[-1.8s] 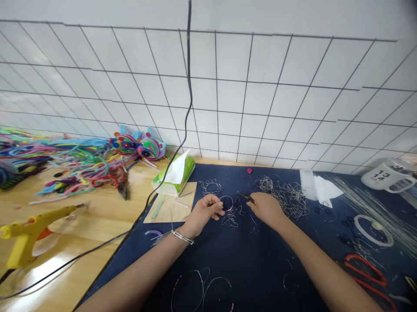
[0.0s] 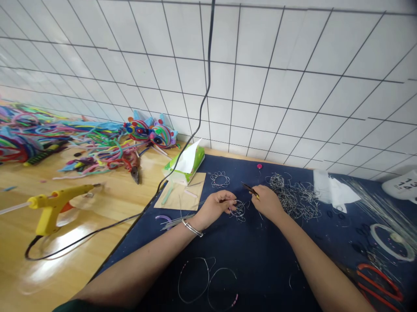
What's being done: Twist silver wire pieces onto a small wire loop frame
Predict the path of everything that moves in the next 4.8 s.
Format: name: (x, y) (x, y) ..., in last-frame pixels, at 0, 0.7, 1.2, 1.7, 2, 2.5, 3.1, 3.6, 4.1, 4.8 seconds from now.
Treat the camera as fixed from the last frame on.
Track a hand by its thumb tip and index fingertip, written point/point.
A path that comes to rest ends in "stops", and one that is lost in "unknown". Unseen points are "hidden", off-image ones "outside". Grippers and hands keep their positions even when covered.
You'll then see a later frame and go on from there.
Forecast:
small needle-nose pliers: (252, 192) (268, 195) (266, 201) (266, 201) (258, 196) (250, 194) (249, 196) (238, 201) (239, 200) (255, 204)
small wire loop frame with pink joint: (237, 208) (234, 200) (231, 209) (231, 210) (228, 216) (233, 209) (227, 210) stops
short bent silver wire piece: hidden hidden hidden hidden (249, 198) (240, 195) (239, 197) (230, 203) (231, 202) (237, 206)
left hand: (235, 202)/(235, 200) (231, 198)/(230, 197) (230, 204)/(232, 205) (227, 209)/(225, 206) (227, 208)/(225, 209) (231, 204)/(231, 205) (226, 203)/(228, 203) (225, 206)/(224, 208) (227, 203)/(227, 207) (232, 204)/(235, 206)
right hand: (255, 195)/(253, 196) (271, 199)/(277, 201) (270, 205)/(274, 204) (271, 207)/(276, 204) (260, 202)/(266, 200) (254, 198)/(260, 198) (254, 200)/(259, 199) (250, 200)/(249, 203) (250, 200)/(250, 203) (252, 212)/(256, 215)

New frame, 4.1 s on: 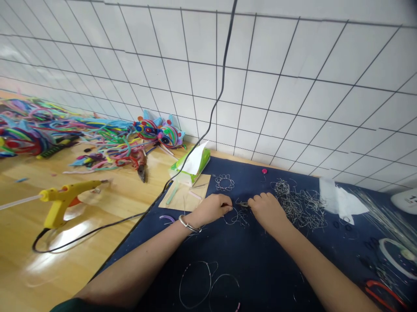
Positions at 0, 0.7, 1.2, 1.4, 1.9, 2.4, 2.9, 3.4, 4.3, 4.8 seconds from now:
small needle-nose pliers: (244, 205) (261, 210) (254, 216) (253, 216) (258, 213) (259, 211) (257, 202) (257, 204) (247, 203) (247, 205)
small wire loop frame with pink joint: (231, 216) (234, 216) (237, 220) (238, 222) (237, 218) (239, 224) (235, 208) (233, 208) stops
short bent silver wire piece: (236, 206) (242, 211) (245, 211) (245, 212) (246, 211) (246, 211) (238, 197) (236, 198) (234, 199) (234, 201)
left hand: (232, 207)/(232, 211) (238, 209)/(240, 211) (240, 213)/(243, 213) (241, 214)/(244, 215) (240, 216)/(245, 215) (242, 214)/(244, 217) (234, 200)/(236, 204) (236, 186)/(235, 187) (230, 200)/(231, 203) (230, 200)/(232, 203)
right hand: (255, 205)/(255, 208) (258, 218)/(262, 222) (256, 228)/(257, 229) (256, 229)/(257, 230) (258, 224)/(259, 225) (260, 221)/(262, 222) (255, 208)/(257, 211) (255, 208)/(259, 210) (251, 207)/(251, 207) (251, 208)/(250, 207)

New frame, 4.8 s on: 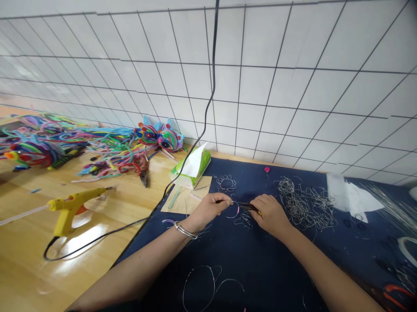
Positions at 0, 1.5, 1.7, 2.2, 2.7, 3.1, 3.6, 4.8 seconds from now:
small wire loop frame with pink joint: (231, 210) (235, 223) (237, 218) (236, 221) (235, 222) (234, 223) (235, 223) (238, 220)
short bent silver wire piece: (235, 203) (239, 210) (240, 208) (238, 209) (239, 210) (238, 211) (239, 211) (241, 209)
left hand: (230, 202)/(233, 205) (235, 212)/(237, 216) stops
right hand: (253, 210)/(252, 209) (254, 210)/(253, 210) (257, 208)/(256, 208) (254, 210)/(253, 209) (255, 209)/(255, 210) (256, 208)/(256, 212) (255, 210)/(255, 212) (261, 208)/(262, 211)

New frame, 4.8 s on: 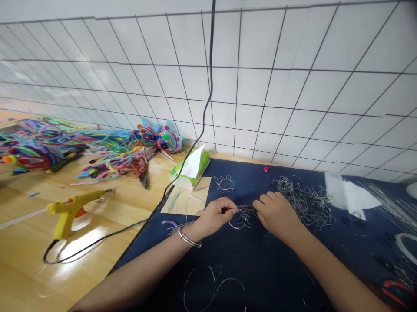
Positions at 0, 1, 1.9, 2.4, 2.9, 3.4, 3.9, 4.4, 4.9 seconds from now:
small needle-nose pliers: (249, 207) (252, 207) (250, 208) (250, 207) (250, 207) (248, 206) (259, 197) (251, 204) (252, 204)
right hand: (260, 207)/(261, 210) (261, 208)/(262, 209) (262, 205)/(259, 208) (263, 205)/(260, 208) (261, 205)/(258, 206) (259, 205)/(257, 207) (268, 198)/(266, 197) (261, 203)/(258, 200) (262, 205)/(262, 207)

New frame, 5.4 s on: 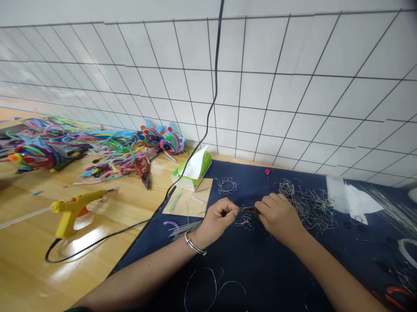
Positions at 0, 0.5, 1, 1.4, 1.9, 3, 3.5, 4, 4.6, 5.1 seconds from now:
small needle-nose pliers: (251, 209) (251, 209) (249, 210) (249, 211) (249, 212) (244, 221) (246, 216) stops
small wire loop frame with pink joint: (242, 217) (242, 218) (238, 221) (238, 222) (237, 220) (229, 238) (232, 232) (233, 228) (234, 228) (237, 226)
short bent silver wire piece: (242, 208) (242, 209) (240, 211) (240, 211) (240, 212) (236, 224) (237, 218) (239, 217) (237, 217) (240, 214)
left hand: (236, 211)/(236, 215) (237, 212)/(237, 217) (236, 214)/(236, 217) (236, 215)/(236, 218) (234, 214)/(235, 218) (233, 230)/(230, 230) (236, 223)/(234, 225) (233, 220)/(236, 222) (233, 220)/(235, 222) (238, 215)/(238, 218)
right hand: (260, 209)/(260, 211) (260, 208)/(259, 209) (259, 210)/(260, 213) (258, 211)/(260, 216) (258, 214)/(259, 218) (253, 220)/(254, 223) stops

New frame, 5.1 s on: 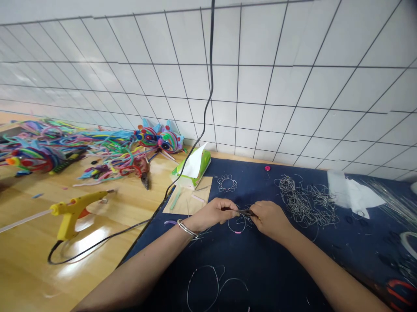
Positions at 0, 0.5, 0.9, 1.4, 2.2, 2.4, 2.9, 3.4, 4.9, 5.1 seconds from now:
small wire loop frame with pink joint: (237, 224) (239, 220) (236, 219) (235, 218) (238, 220) (238, 221) (236, 218) (241, 228) stops
left hand: (238, 213)/(238, 216) (237, 206)/(239, 211) (237, 207)/(238, 209) (237, 206)/(239, 208) (240, 209)/(242, 211) (240, 210)/(242, 212) (238, 207)/(240, 209) (243, 214)/(242, 220) (246, 220)/(244, 223) (243, 219)/(243, 223)

